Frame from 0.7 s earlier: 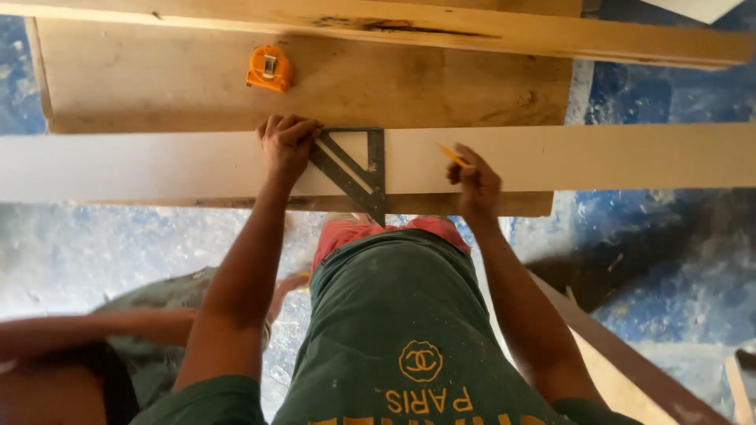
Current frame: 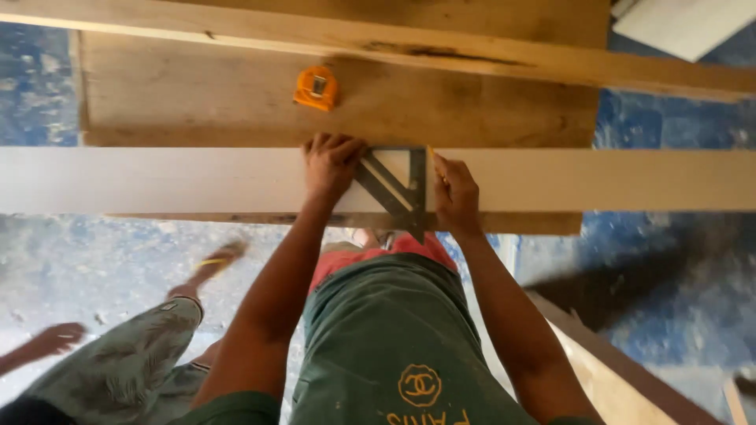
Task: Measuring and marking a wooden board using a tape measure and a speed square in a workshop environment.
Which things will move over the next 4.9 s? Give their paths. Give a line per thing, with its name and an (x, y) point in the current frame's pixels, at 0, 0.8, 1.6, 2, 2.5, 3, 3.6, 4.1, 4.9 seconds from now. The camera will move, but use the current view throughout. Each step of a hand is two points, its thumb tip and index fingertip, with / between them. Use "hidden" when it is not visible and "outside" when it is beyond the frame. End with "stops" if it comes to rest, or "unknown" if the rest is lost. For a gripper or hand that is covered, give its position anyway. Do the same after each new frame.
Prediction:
grey metal speed square: (402, 182) (305, 168) (243, 180) (242, 177) (241, 179) (245, 180) (74, 173) (79, 177) (69, 175)
yellow pencil: (436, 163) (475, 183) (293, 171) (261, 161) (251, 160) (264, 212) (202, 184) (105, 155) (69, 182)
left hand: (366, 153)/(367, 146) (245, 151)/(249, 148) (198, 146)/(199, 140) (197, 145)/(197, 140) (196, 143)/(196, 141) (200, 144)/(200, 139) (2, 149)/outside (29, 142)/(30, 138) (20, 139)/(21, 136)
right hand: (440, 176)/(437, 158) (469, 195)/(467, 182) (293, 183)/(292, 163) (262, 174)/(257, 150) (249, 171)/(245, 147) (262, 213)/(256, 198) (197, 241)/(185, 187) (105, 163)/(103, 147) (63, 191)/(65, 174)

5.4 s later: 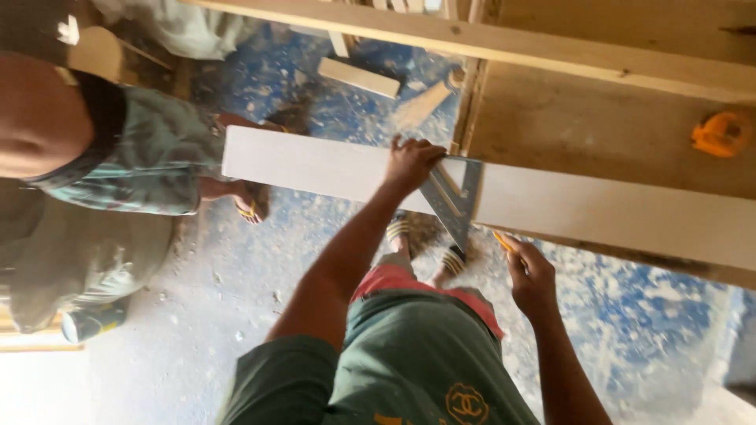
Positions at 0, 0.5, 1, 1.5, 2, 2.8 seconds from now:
grey metal speed square: (456, 192) (318, 157) (320, 171) (318, 169) (319, 171) (272, 148)
yellow pencil: (506, 242) (429, 211) (328, 149) (324, 151) (322, 176) (291, 126)
left hand: (438, 158)/(443, 151) (306, 127)/(309, 123) (305, 143)/(308, 141) (306, 140)/(310, 140) (302, 139)/(310, 139) (239, 196)/(240, 189)
right hand: (511, 251)/(504, 233) (432, 221)/(429, 205) (327, 158)/(328, 141) (321, 159)/(322, 142) (318, 180)/(319, 169) (278, 124)/(283, 136)

